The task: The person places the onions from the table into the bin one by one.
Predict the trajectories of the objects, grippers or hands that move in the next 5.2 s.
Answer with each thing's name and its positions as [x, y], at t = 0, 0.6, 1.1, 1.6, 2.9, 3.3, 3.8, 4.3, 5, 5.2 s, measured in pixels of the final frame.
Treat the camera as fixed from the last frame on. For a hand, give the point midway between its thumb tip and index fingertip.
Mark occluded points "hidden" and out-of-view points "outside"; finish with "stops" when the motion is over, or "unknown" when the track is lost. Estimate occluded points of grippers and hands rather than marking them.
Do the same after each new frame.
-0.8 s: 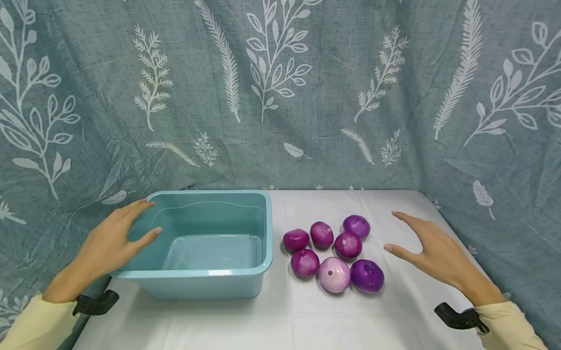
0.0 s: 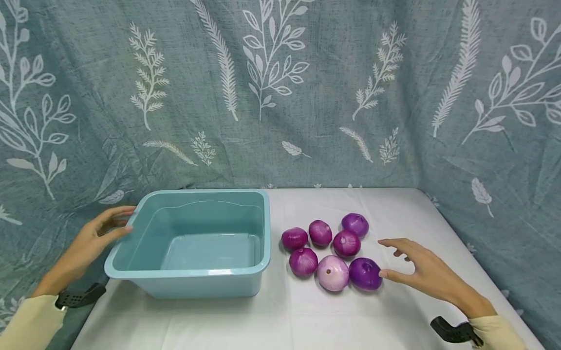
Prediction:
large dark purple onion: [366, 274] [366, 274] [364, 274] [364, 274] [359, 251] [349, 245] [336, 240] [312, 233] [284, 228] [279, 226]
right hand: [382, 254] [372, 271] [368, 268] [367, 270] [366, 249] [356, 243] [343, 238] [322, 232] [296, 226] [290, 224]

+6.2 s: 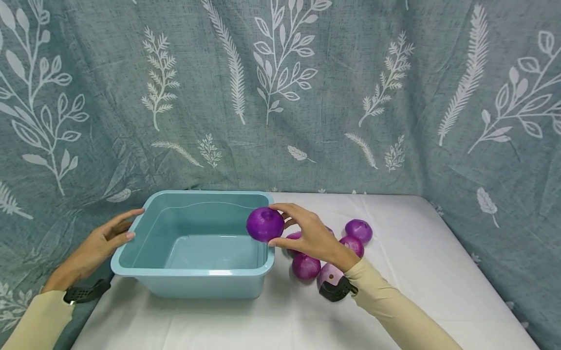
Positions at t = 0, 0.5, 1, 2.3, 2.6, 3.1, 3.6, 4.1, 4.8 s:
large dark purple onion: [265, 225] [189, 259] stops
violet onion with pale underside: [359, 231] [359, 231] [359, 231] [359, 231] [358, 230] [362, 230] [368, 229] [372, 226] [360, 223]
right hand: [276, 225] [278, 226] [320, 223] [364, 227] [364, 227] [366, 227] [374, 225] [377, 222] [367, 219]

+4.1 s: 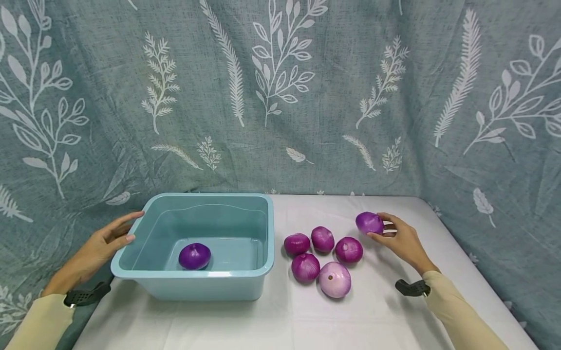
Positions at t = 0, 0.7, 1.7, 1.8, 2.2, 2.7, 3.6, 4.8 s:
violet onion with pale underside: [369, 225] [358, 220] [329, 219] [326, 219] [315, 220] [298, 222] [273, 226] [223, 272]
right hand: [375, 222] [365, 219] [339, 219] [336, 219] [327, 218] [311, 218] [288, 222] [308, 229]

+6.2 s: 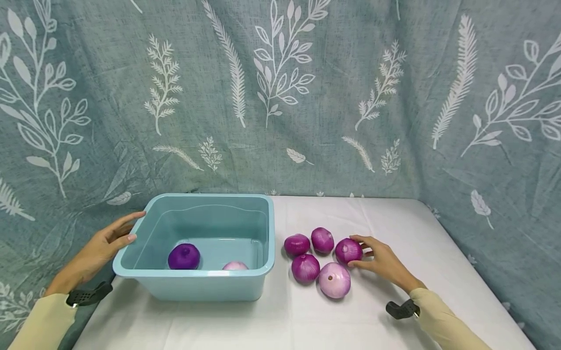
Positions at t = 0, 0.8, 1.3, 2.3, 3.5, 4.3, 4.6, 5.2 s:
round magenta onion: [348, 251] [351, 244] [346, 236] [326, 229] [294, 221] [276, 221] [273, 221] [262, 225]
right hand: [353, 247] [357, 241] [353, 233] [334, 227] [304, 220] [286, 220] [285, 218] [276, 222]

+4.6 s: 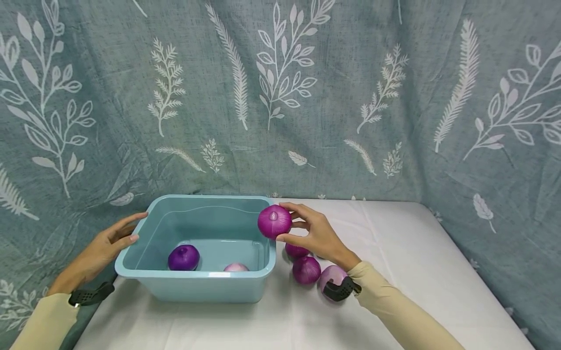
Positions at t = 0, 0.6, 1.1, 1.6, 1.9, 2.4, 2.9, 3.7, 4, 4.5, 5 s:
round magenta onion: [274, 223] [263, 226] [221, 248] stops
large pale pink and purple onion: [333, 280] [333, 280] [333, 280] [333, 280] [333, 280] [336, 283] [336, 282] [335, 270] [333, 263] [329, 251] [317, 241]
right hand: [286, 220] [278, 224] [302, 229] [338, 256] [342, 269] [341, 277] [342, 277] [342, 265] [339, 259] [337, 248] [326, 239]

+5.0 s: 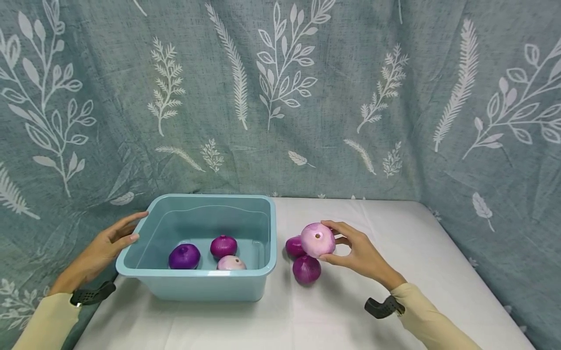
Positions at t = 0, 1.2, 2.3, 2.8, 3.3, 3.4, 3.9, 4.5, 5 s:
large pale pink and purple onion: [317, 240] [284, 223] [246, 243] stops
right hand: [326, 239] [295, 222] [280, 219] [313, 217] [338, 233] [338, 234] [332, 237] stops

